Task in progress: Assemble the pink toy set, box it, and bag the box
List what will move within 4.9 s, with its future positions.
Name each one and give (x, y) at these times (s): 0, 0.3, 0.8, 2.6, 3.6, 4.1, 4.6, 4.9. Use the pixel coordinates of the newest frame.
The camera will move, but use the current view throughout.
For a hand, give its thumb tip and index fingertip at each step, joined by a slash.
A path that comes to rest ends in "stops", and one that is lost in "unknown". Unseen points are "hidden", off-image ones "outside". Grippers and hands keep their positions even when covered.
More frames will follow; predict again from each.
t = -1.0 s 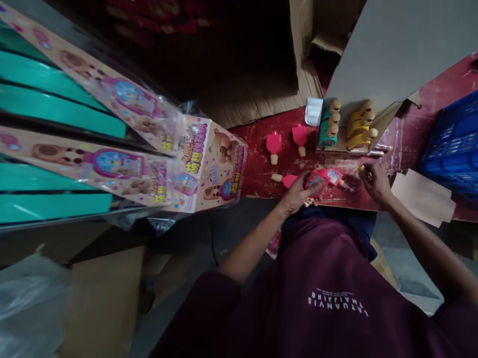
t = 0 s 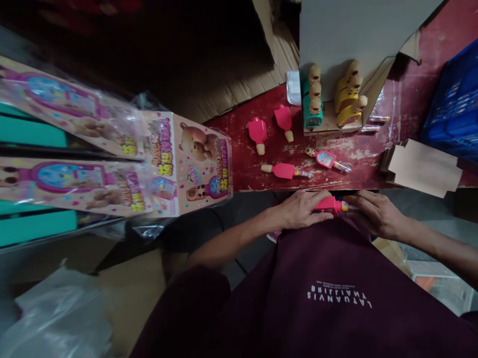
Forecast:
pink bear-topped toy: (326, 205) (327, 208) (326, 212) (344, 150) stops
pink bear-topped toy: (257, 131) (257, 131) (257, 131) (270, 145) (333, 205) (332, 214) (331, 215) (328, 210)
clear candy tube: (349, 207) (349, 209) (346, 211) (357, 164) stops
clear candy tube: (370, 128) (370, 128) (370, 128) (369, 128) (355, 202) (353, 211) (347, 211) (347, 209)
left hand: (333, 218)/(329, 201) (334, 219)/(332, 202) (334, 223)/(330, 208) (264, 142)/(276, 143) (343, 216)/(344, 204) (342, 225)/(344, 211) (337, 223)/(340, 209) (337, 220)/(335, 211)
right hand: (349, 216)/(347, 204) (349, 217)/(348, 205) (347, 219)/(344, 213) (367, 135)/(367, 123) (355, 210)/(353, 201) (352, 222)/(351, 212) (343, 215)/(350, 221) (344, 221)/(346, 206)

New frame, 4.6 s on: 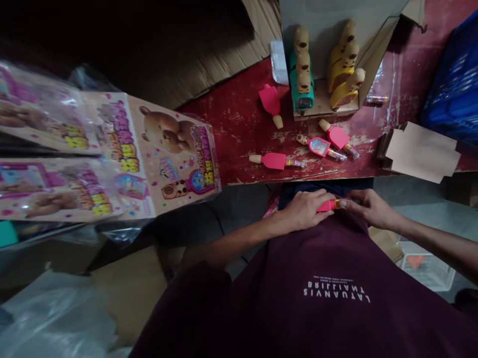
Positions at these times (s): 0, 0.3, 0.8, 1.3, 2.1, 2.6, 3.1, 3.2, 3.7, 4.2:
pink bear-topped toy: (326, 206) (323, 201) (321, 193) (320, 194) (300, 166) (287, 152) (273, 138) stops
pink bear-topped toy: (270, 100) (270, 100) (270, 100) (270, 100) (270, 100) (269, 99) (236, 89) (256, 123) (319, 177) (325, 197)
clear candy tube: (342, 204) (342, 201) (337, 195) (335, 195) (320, 163) (294, 132) stops
clear candy tube: (376, 100) (376, 100) (376, 100) (376, 100) (376, 100) (380, 101) (377, 146) (368, 157) (347, 169) (345, 196)
left hand: (332, 214)/(335, 200) (332, 211)/(330, 202) (326, 204)/(323, 194) (326, 204)/(323, 192) (310, 174)/(304, 157) (285, 121)/(271, 112) (241, 100)/(233, 81) (250, 122)/(259, 115) (333, 185)/(332, 164) (334, 205)/(332, 192)
right hand: (338, 206)/(345, 211) (339, 212)/(341, 196) (335, 199)/(335, 195) (332, 206)/(334, 193) (356, 151)/(356, 141) (373, 107)/(374, 104) (389, 127)/(376, 142) (379, 135)/(365, 150) (342, 180)/(339, 163) (348, 202)/(342, 191)

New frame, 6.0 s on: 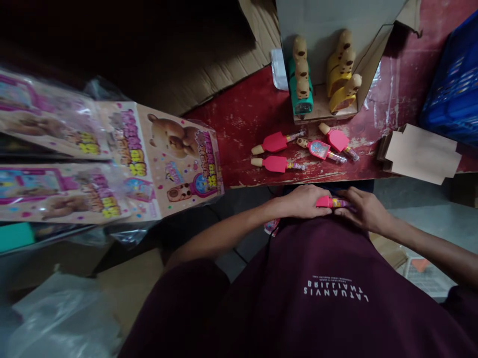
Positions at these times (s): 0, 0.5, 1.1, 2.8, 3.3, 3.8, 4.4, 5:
pink bear-topped toy: (323, 202) (321, 198) (325, 192) (322, 62) (322, 57) (323, 50) (325, 54) (327, 35)
left hand: (328, 213)/(327, 204) (326, 210)/(322, 200) (327, 200)/(324, 189) (305, 73)/(304, 51) (304, 64)/(306, 48) (302, 68)/(303, 47) (305, 68)/(306, 50) (305, 75)/(300, 39)
right hand: (336, 212)/(337, 203) (330, 210)/(334, 202) (337, 195)/(336, 198) (326, 75)/(322, 54) (328, 68)/(325, 49) (324, 68)/(322, 48) (327, 55)/(322, 44) (336, 141)/(342, 132)

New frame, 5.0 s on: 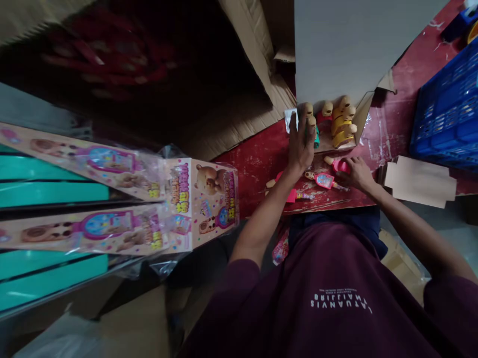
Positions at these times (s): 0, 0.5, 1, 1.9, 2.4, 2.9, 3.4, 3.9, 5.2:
pink bear-topped toy: (341, 165) (354, 160) (341, 126) (328, 120) (325, 126) stops
pink bear-topped toy: (324, 180) (324, 180) (324, 180) (324, 180) (323, 177) (345, 148) (373, 149) (362, 115) (350, 109)
left hand: (311, 130)/(306, 108) (308, 110)/(288, 96) (313, 111)/(302, 103) (313, 113)/(298, 101) (312, 113)/(299, 102) (311, 113)/(299, 102) (312, 114)/(298, 105) (350, 130)/(352, 107) (337, 141)/(337, 113)
right hand: (339, 172)/(344, 163) (354, 167)/(354, 150) (340, 137)/(335, 115) (332, 119)/(331, 114) (327, 190)/(320, 172) (336, 151)/(356, 143) (357, 152)/(384, 148) (362, 123)/(369, 111) (354, 117)/(353, 104)

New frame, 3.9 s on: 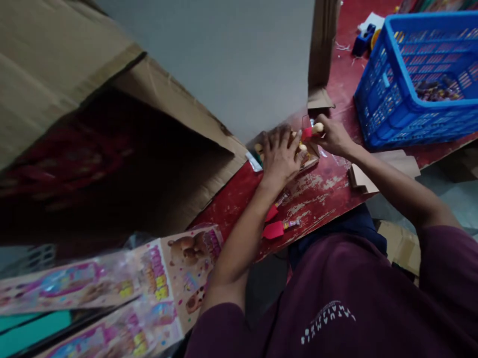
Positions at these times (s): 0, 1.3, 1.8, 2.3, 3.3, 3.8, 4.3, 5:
pink bear-topped toy: (271, 212) (271, 212) (271, 212) (271, 212) (271, 212) (271, 212) (266, 210) (311, 202)
pink bear-topped toy: (309, 132) (299, 130) (298, 132) (296, 131) (293, 140) (296, 143) (296, 140) (296, 140)
cardboard display box with tall lid: (276, 121) (276, 121) (276, 121) (274, 123) (271, 142) (270, 139) stops
left hand: (302, 149)/(297, 130) (296, 162)/(287, 138) (296, 164)/(287, 140) (297, 155)/(287, 139) (290, 174)/(285, 152) (292, 175)/(287, 149) (267, 216)/(260, 207) (310, 203)/(304, 183)
right hand: (312, 138)/(314, 126) (303, 136)/(298, 125) (298, 142)/(300, 125) (299, 137)/(292, 125) (300, 149)/(287, 139) (299, 142)/(289, 137) (282, 214)/(275, 207) (312, 212)/(301, 191)

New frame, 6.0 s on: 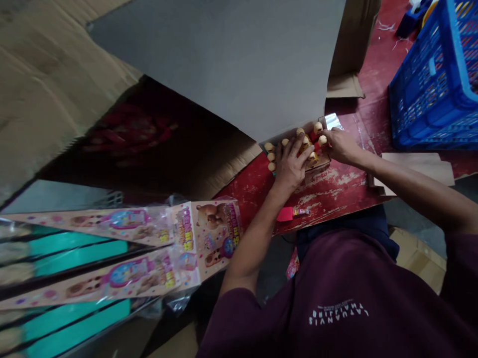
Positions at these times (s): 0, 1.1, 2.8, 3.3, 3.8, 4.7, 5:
pink bear-topped toy: (285, 214) (305, 201) (326, 148) (324, 150) (328, 144) stops
left hand: (307, 161)/(313, 146) (252, 203)/(247, 193) (308, 153)/(317, 140) (305, 155)/(317, 140) (318, 156)/(325, 139) (311, 162)/(306, 132) (253, 162)/(239, 152)
right hand: (327, 149)/(321, 136) (303, 207)/(306, 201) (333, 154)/(332, 145) (326, 152)/(329, 142) (418, 88)/(406, 88) unknown

